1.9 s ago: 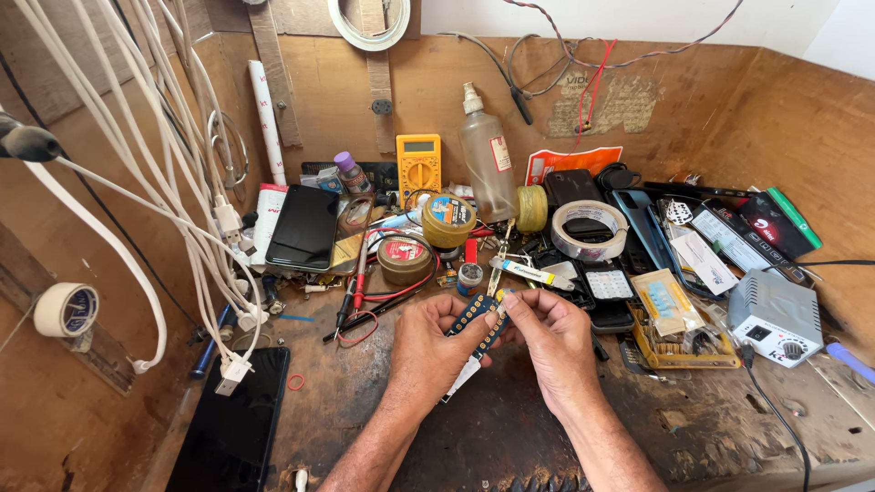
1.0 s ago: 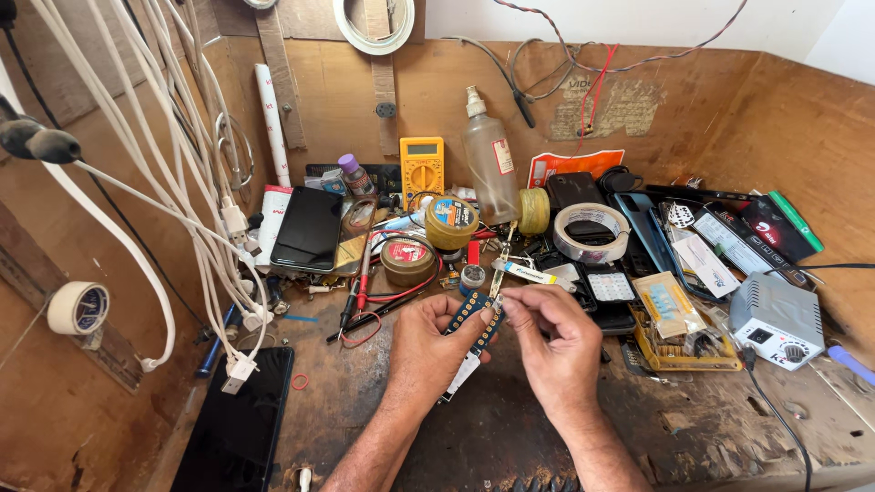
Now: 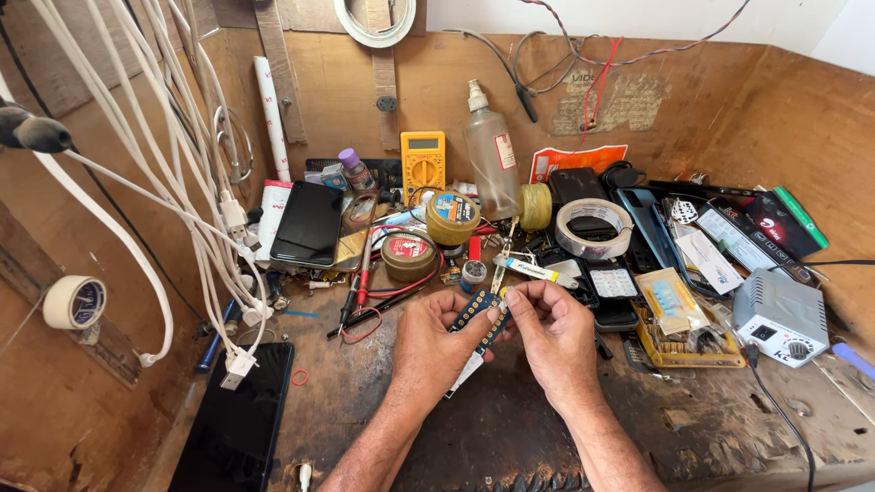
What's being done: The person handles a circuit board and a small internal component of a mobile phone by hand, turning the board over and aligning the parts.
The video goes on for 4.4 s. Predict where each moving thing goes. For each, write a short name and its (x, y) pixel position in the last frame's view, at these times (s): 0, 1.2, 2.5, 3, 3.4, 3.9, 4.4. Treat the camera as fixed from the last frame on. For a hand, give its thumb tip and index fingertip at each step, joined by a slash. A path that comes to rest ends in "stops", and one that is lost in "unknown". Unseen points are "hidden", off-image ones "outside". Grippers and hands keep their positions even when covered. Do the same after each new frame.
left hand: (496, 312)/(486, 320) (487, 307)/(480, 316) (488, 306)/(474, 319) (487, 305)/(473, 318) (486, 305)/(472, 318) (484, 303)/(473, 315) (475, 299)/(474, 313)
right hand: (511, 293)/(505, 298) (495, 306)/(491, 299) (498, 297)/(495, 294) (497, 298)/(492, 297) (494, 295)/(490, 296) (498, 297)/(488, 296) (491, 306)/(488, 295)

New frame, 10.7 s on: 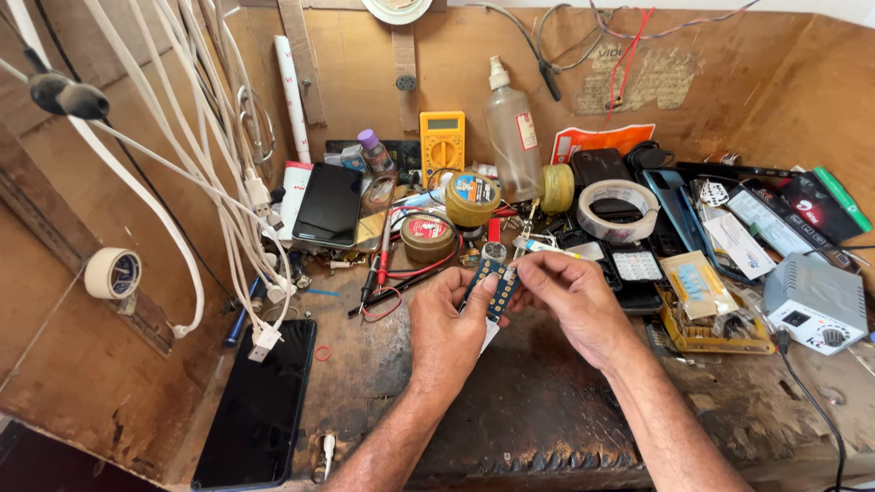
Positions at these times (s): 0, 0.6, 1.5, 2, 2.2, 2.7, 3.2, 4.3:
right hand: (524, 267)/(507, 274) (510, 277)/(506, 272) (510, 264)/(509, 258) (507, 262)/(508, 258) (509, 263)/(509, 260) (503, 268)/(502, 257) (504, 271)/(504, 245) (509, 259)/(500, 265)

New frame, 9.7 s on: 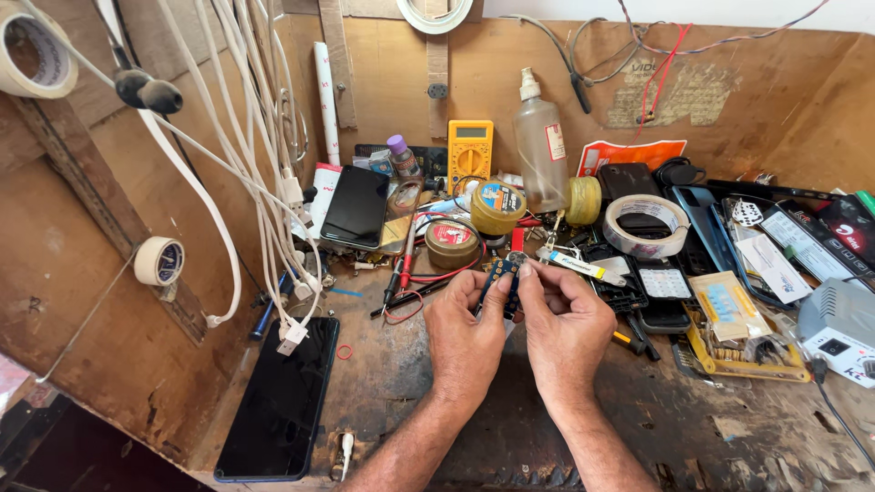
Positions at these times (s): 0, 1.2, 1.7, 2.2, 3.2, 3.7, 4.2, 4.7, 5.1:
blue phone circuit board with white keypad sheet: (500, 291) (507, 297) (507, 294) (511, 294) (521, 301) (534, 299) (541, 311) (538, 312) (529, 294)
left hand: (506, 277)/(500, 293) (508, 274)/(510, 283) (511, 278)/(515, 289) (516, 280)/(517, 292) (526, 284)/(531, 294) (533, 277)/(534, 281) (532, 295)/(530, 282) (528, 296)/(525, 279) (556, 327)/(511, 270)
right hand: (528, 270)/(525, 260) (528, 271)/(522, 264) (532, 278)/(526, 275) (534, 280)/(530, 279) (541, 283)/(542, 279) (553, 309)/(555, 306) (576, 276)/(568, 264) (554, 289)/(552, 283) (569, 317)/(570, 293)

